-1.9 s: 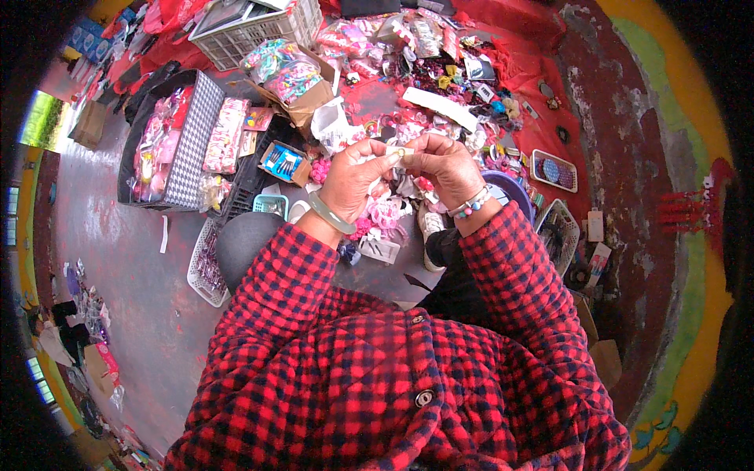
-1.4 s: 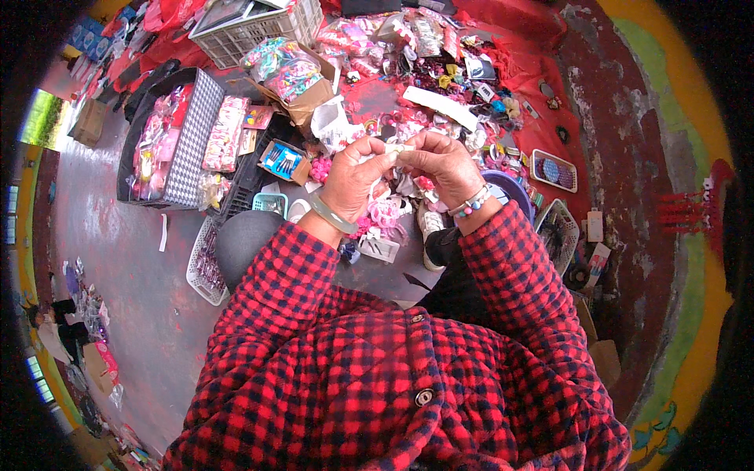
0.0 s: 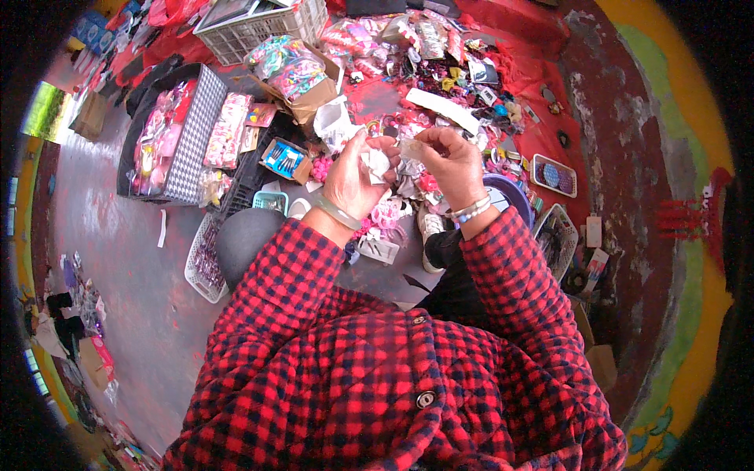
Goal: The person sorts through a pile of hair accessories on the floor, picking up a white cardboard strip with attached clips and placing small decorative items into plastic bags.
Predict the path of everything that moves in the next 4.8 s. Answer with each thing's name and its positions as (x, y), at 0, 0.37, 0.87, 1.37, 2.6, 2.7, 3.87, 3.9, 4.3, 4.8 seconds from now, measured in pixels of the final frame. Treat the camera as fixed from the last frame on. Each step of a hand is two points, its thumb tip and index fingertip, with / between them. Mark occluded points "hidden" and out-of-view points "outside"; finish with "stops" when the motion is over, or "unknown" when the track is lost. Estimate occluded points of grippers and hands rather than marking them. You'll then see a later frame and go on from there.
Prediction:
bunch of small white accessory cards: (376, 165) (376, 168) (395, 152) (386, 152) (367, 173) (367, 172) (341, 148) (334, 148) (282, 179) (284, 184)
gray cloth rag: (409, 179) (409, 179) (409, 179) (409, 179) (409, 179) (409, 179) (409, 179) (409, 179) (403, 127) (383, 86)
left hand: (362, 132)/(390, 141) (358, 135)/(393, 143) (364, 127)/(404, 136) (368, 131)/(394, 128) (379, 153)/(383, 144) (369, 153)/(375, 145) (340, 134)/(343, 116) (333, 132)/(336, 115) (281, 163)/(279, 155) (282, 168)/(283, 160)
right hand: (417, 146)/(418, 140) (388, 176)/(386, 155) (399, 154)/(400, 143) (397, 165)/(406, 139) (541, 155)/(538, 152) (546, 187)/(543, 187) (520, 273)/(516, 269) (514, 262)/(510, 256) (407, 170)/(408, 160) (434, 117)/(428, 115)

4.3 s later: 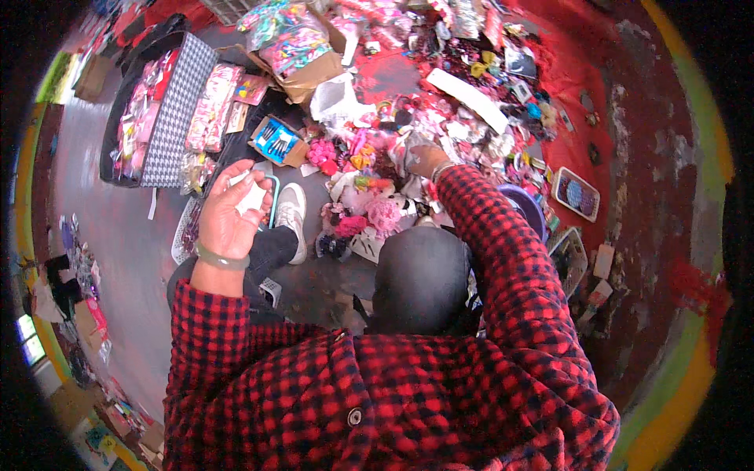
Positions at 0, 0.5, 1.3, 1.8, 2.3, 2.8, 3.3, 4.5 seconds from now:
gray cloth rag: (408, 152) (418, 139) (226, 297) (262, 248) (352, 172) (310, 170) (253, 198) (271, 194)
left hand: (248, 178)/(249, 164) (247, 187)/(252, 173) (334, 209)/(332, 163) (314, 177)/(354, 171) (328, 169)/(371, 183) (293, 168)/(318, 143) (265, 153)/(307, 123) (284, 150)/(302, 123)
right hand: (415, 166)/(417, 153) (455, 113)/(448, 109) (279, 258)/(248, 212) (353, 182)/(336, 155) (396, 133)/(385, 127) (348, 160)/(344, 125) (320, 177)/(318, 143) (341, 166)/(330, 138)

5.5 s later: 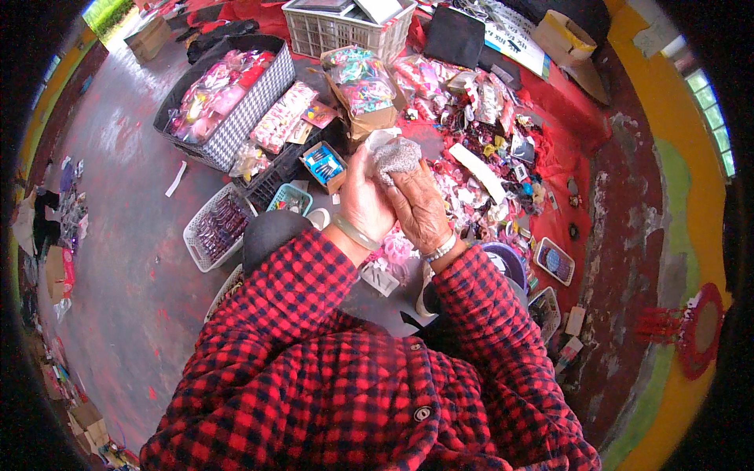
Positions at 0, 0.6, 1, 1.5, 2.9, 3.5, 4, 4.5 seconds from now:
gray cloth rag: (397, 158) (446, 167) (422, 156) (402, 176) (385, 162) (368, 170) (387, 178) (427, 168)
left hand: (369, 147)/(396, 137) (384, 153)/(404, 150) (425, 196)/(430, 180) (408, 171)/(429, 164) (373, 148)/(401, 142) (363, 148)/(395, 136) (377, 153)/(402, 148) (388, 157)/(403, 147)
right hand: (395, 190)/(391, 166) (473, 154)/(452, 140) (430, 183)/(426, 155) (413, 197)/(412, 177) (388, 200)/(390, 165) (381, 203)/(375, 171) (409, 177)/(403, 157) (449, 162)/(434, 151)

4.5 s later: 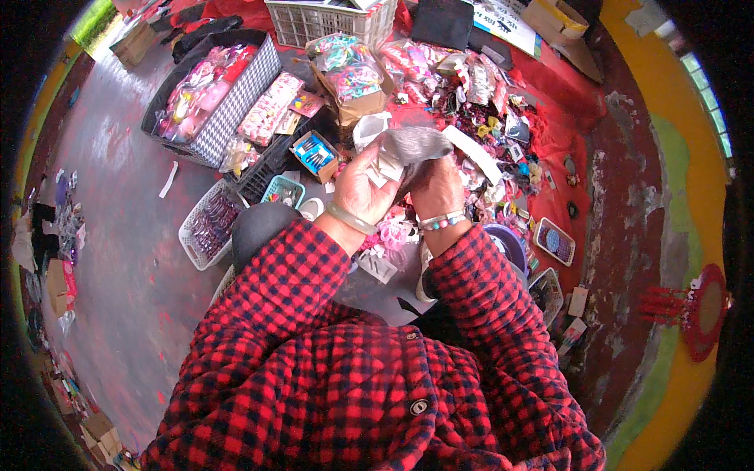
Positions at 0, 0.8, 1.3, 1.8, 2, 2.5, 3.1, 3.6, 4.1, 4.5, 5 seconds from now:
bunch of small white accessory cards: (383, 170) (382, 166) (377, 166) (372, 166) (370, 162) hidden hidden hidden hidden hidden (395, 163)
gray cloth rag: (415, 150) (424, 149) (364, 169) (424, 161) (440, 141) (382, 167) (407, 145) (406, 151) (405, 151) (410, 149) (425, 150)
left hand: (374, 141)/(388, 130) (376, 144)/(384, 132) (356, 130)/(376, 128) (364, 135)/(369, 131) (355, 135)/(363, 134) (366, 140)/(390, 130) (390, 152)/(403, 142) (387, 146)/(397, 135) (396, 154)/(404, 140) (396, 160)/(400, 140) (395, 159)/(398, 142)
right hand: (437, 142)/(420, 132) (432, 146)/(425, 131) (377, 188)/(367, 165) (457, 135)/(444, 123) (435, 138)/(429, 125) (388, 171)/(386, 147) (419, 149)/(416, 144) (424, 148)/(407, 137) (423, 144)/(407, 132) (422, 145)/(404, 133) (429, 145)/(410, 134)

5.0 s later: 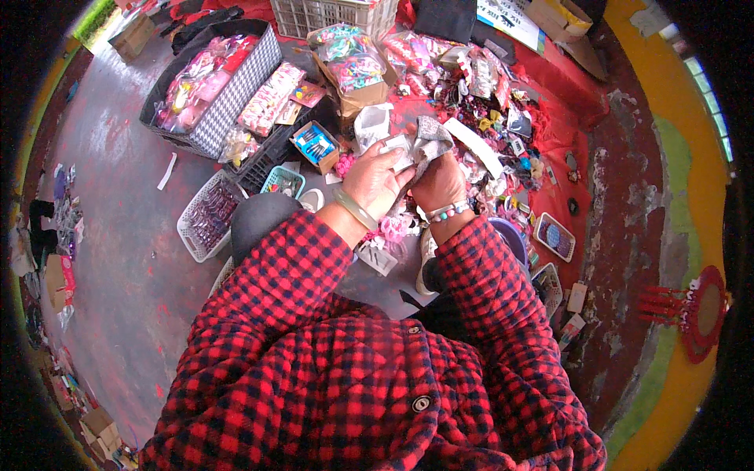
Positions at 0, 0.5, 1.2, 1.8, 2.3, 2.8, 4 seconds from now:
bunch of small white accessory cards: (399, 153) hidden hidden hidden hidden (370, 129) hidden
gray cloth rag: (430, 141) (404, 142) (403, 138) (401, 140) (375, 145) (397, 169) (363, 131)
left hand: (400, 149)/(403, 133) (404, 157)/(402, 134) (402, 149)/(410, 129) (392, 145)/(397, 129) (387, 140)/(397, 130) (365, 125)/(374, 111) (391, 147)/(402, 135)
right hand: (435, 137)/(415, 125) (420, 136)/(407, 122) (418, 141)/(410, 132) (403, 151)/(395, 144) (398, 156)/(395, 133) (424, 153)/(411, 137) (398, 145)/(393, 125)

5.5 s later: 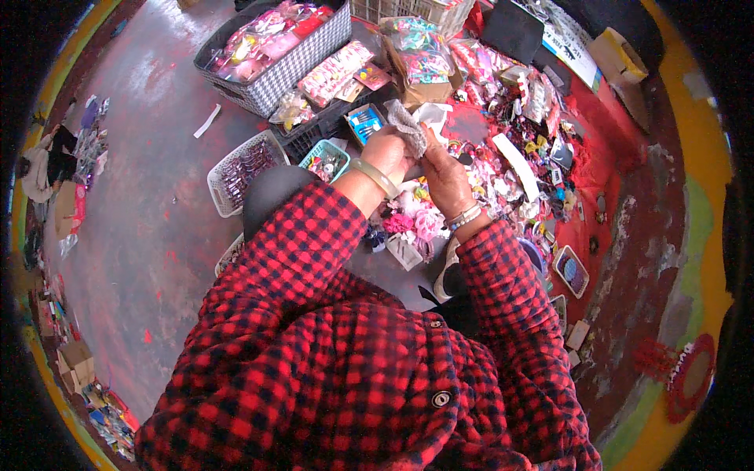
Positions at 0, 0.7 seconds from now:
gray cloth rag: (406, 128) (479, 167)
left hand: (412, 127)/(419, 121) (367, 107)/(376, 103)
right hand: (429, 159)/(420, 129) (469, 166)/(474, 152)

